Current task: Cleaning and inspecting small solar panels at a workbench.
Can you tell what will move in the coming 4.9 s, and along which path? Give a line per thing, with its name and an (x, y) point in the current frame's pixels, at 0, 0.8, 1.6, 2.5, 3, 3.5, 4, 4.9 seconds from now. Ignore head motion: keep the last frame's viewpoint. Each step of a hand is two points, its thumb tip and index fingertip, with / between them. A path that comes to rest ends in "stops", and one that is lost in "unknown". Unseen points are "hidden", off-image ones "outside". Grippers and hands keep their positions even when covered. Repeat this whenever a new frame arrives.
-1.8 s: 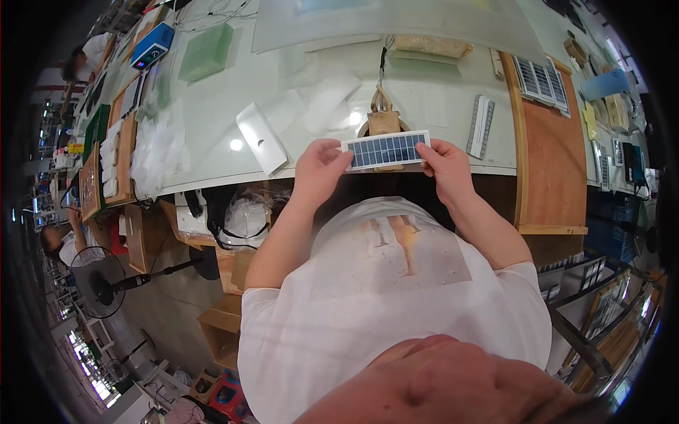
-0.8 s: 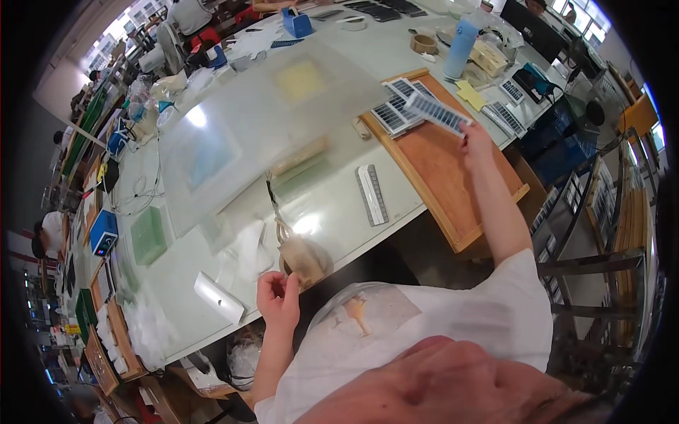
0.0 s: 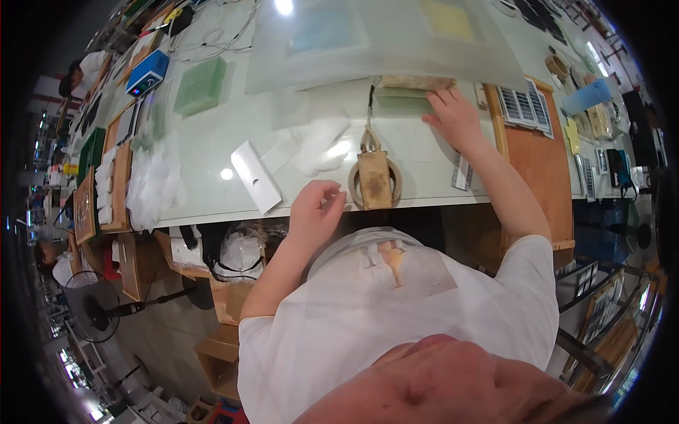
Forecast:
clear rectangular glass plate: hidden hidden hidden hidden hidden hidden (412, 91) (393, 195)
left hand: (342, 197)/(337, 190) (323, 204)/(319, 198) (326, 208)/(322, 202) (377, 92)/(375, 74) (395, 86)/(389, 74) (385, 92)/(383, 81) (319, 160)/(323, 144) (283, 145)/(280, 139)
right hand: (429, 119)/(429, 99) (428, 117)/(418, 98) (422, 101)/(407, 82) (445, 118)/(431, 103) (439, 116)/(427, 103) (434, 114)/(420, 100) (426, 106)/(431, 104) (396, 190)/(398, 178)

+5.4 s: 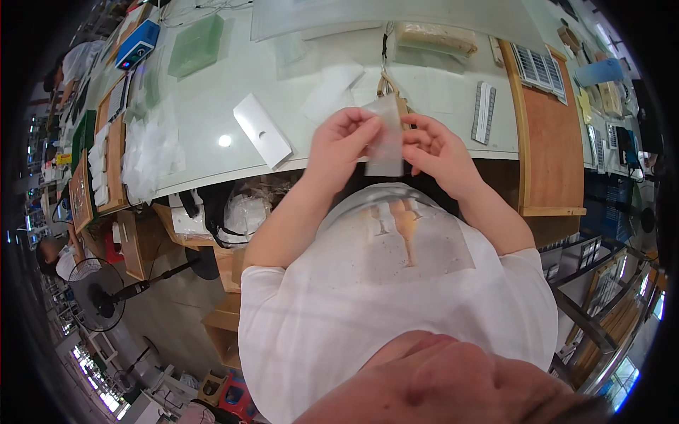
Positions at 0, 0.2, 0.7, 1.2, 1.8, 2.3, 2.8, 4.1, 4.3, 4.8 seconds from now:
clear rectangular glass plate: (399, 143) (404, 144) (403, 159) (396, 177) (401, 143) (401, 138) (399, 139) (397, 137) (398, 134) hidden
translucent film strip: (384, 136) (402, 135) (398, 151) (393, 175) (400, 138) (400, 136) (399, 135) (397, 137) (398, 134) hidden
solar cell strip, blue front and grey back: (483, 112) (483, 112) (483, 112) (483, 112) (483, 112) (483, 112) (483, 112) (482, 113) (484, 113) (399, 135)
left hand: (373, 123)/(374, 119) (387, 114)/(389, 112) (379, 130)/(385, 126) (376, 172)/(375, 170) (382, 119)/(376, 118) (384, 118)/(377, 119) (385, 118)/(377, 116) (389, 178)/(393, 167) (390, 179)/(392, 168) (388, 180)/(388, 173)
right hand: (407, 148)/(406, 123) (413, 142)/(414, 116) (421, 162)/(417, 148) (416, 202)/(413, 198) (418, 165)/(424, 150) (414, 164)/(419, 153) (413, 165)/(417, 155) (483, 104)/(491, 86) (493, 95)/(497, 89) (403, 105)/(400, 98)

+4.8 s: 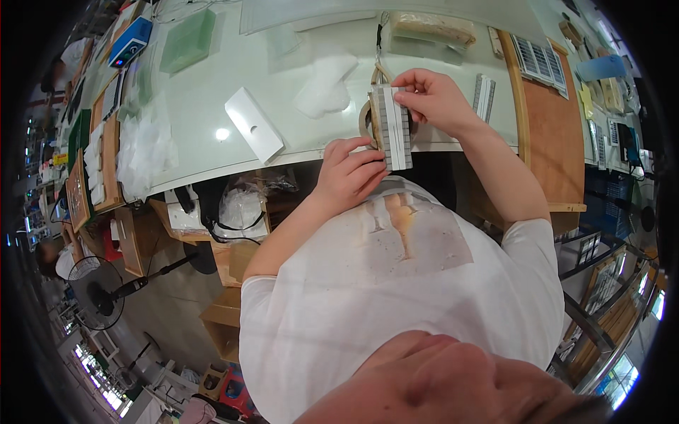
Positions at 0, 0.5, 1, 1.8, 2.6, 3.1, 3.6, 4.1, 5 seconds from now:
solar cell strip, blue front and grey back: (393, 127) (391, 126) (391, 127) (390, 126) (391, 128) (391, 128) hidden hidden (380, 135)
white backing sheet with round hole: (254, 125) (254, 125) (254, 125) (254, 125) (250, 126) (381, 108) (393, 123) (391, 125) hidden
left hand: (382, 173)/(382, 166) (381, 172)/(383, 165) (381, 173)/(386, 166) (381, 173)/(386, 166) (241, 141)/(239, 137) (363, 112)/(351, 95) (384, 126)/(371, 132) (378, 128)/(375, 116) (331, 135)/(337, 140)
right hand: (396, 96)/(393, 89) (392, 91)/(388, 85) (408, 84)/(401, 75) (409, 95)/(398, 86) (424, 93)/(415, 84) (399, 143)/(394, 131) (410, 157)/(414, 134) (405, 173)/(405, 152) (425, 132)/(426, 118)

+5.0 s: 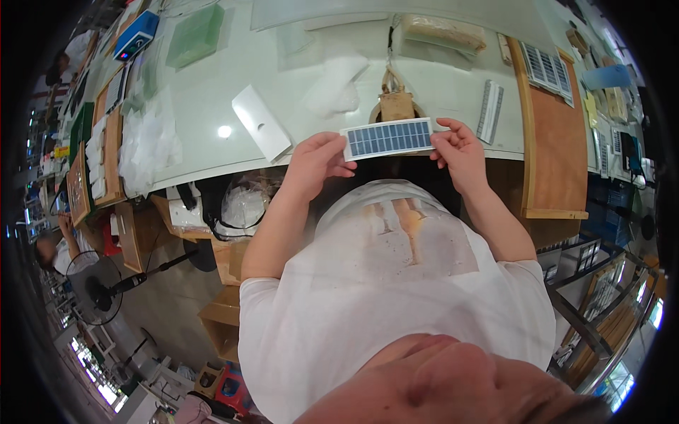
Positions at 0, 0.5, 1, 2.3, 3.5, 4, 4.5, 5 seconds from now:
clear rectangular glass plate: hidden hidden hidden (445, 47) (403, 129) (401, 124) stops
translucent film strip: hidden hidden hidden (340, 81) (398, 122) stops
left hand: (340, 137)/(346, 142) (343, 141)/(348, 143) (348, 133)/(339, 130) (328, 98)/(321, 95) (373, 93)/(384, 105) (382, 104)/(375, 105) (385, 103)/(377, 104) (394, 166)/(400, 153)
right hand: (434, 137)/(435, 123) (432, 136)/(434, 122) (436, 137)/(433, 128) (473, 50)/(473, 44) (413, 137)/(412, 117) (414, 143)/(423, 132) (413, 143)/(422, 130) (492, 112)/(501, 86)

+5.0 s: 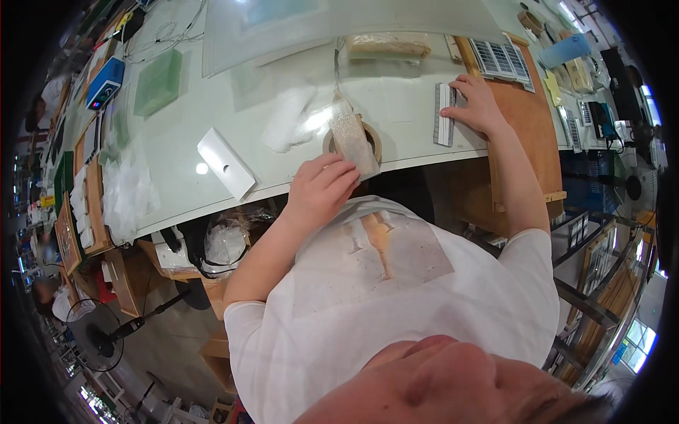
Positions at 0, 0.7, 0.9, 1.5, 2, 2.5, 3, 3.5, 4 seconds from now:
solar cell strip, blue front and grey back: (445, 114) (441, 113) (404, 125) (352, 143) (352, 145) (353, 144) (353, 145) (353, 145) hidden
white backing sheet with round hole: (226, 163) (226, 163) (226, 163) (226, 163) (226, 163) (226, 163) (226, 163) (224, 162) (331, 126)
left hand: (354, 186)/(357, 173) (349, 192)/(348, 183) (348, 193)/(348, 187) (348, 193)/(350, 186) (347, 195)/(351, 186) (347, 194)/(352, 185) (346, 197)/(349, 189) (239, 191)/(231, 186) (340, 182)/(342, 168)
right hand: (448, 113)/(454, 85) (449, 86)/(449, 79) (406, 99)/(403, 86) (345, 114)/(342, 107) (362, 102)/(356, 94) (359, 108)/(352, 104) (362, 106)/(353, 102) (378, 100)/(369, 94) (349, 157)/(340, 147)

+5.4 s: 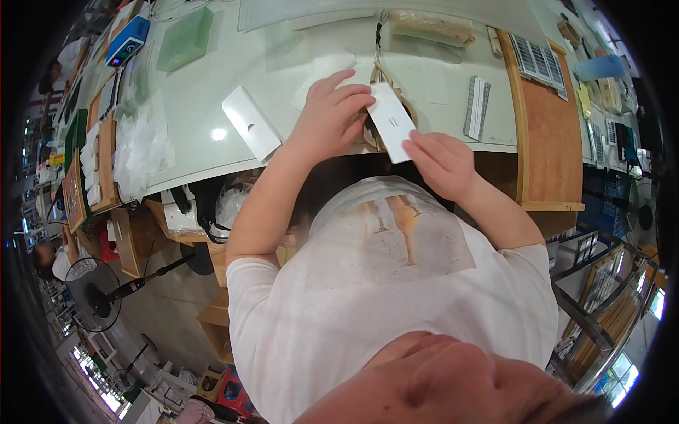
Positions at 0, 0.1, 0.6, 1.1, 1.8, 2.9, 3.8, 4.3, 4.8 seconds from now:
solar cell strip, blue front and grey back: hidden hidden (379, 133) (380, 133) (379, 137) (538, 98) hidden hidden hidden
clear rectangular glass plate: hidden hidden hidden hidden hidden hidden (428, 41) (419, 136) (393, 135)
translucent film strip: hidden hidden hidden hidden hidden hidden (330, 76) (323, 88) (377, 118)
left hand: (364, 115)/(370, 101) (361, 116)/(361, 98) (331, 132)/(333, 128) (334, 138)/(337, 134) (335, 141)/(336, 137) (368, 126)/(358, 115) (319, 95)/(314, 91) (308, 85)/(311, 91) (364, 128)/(371, 121)
right hand: (417, 151)/(411, 143) (426, 147)/(427, 134) (429, 124)/(427, 112) (427, 130)/(425, 117) (425, 138)/(424, 118) (561, 117)/(560, 110) (454, 48)/(452, 42) (427, 128)/(425, 122) (389, 129)/(384, 110)

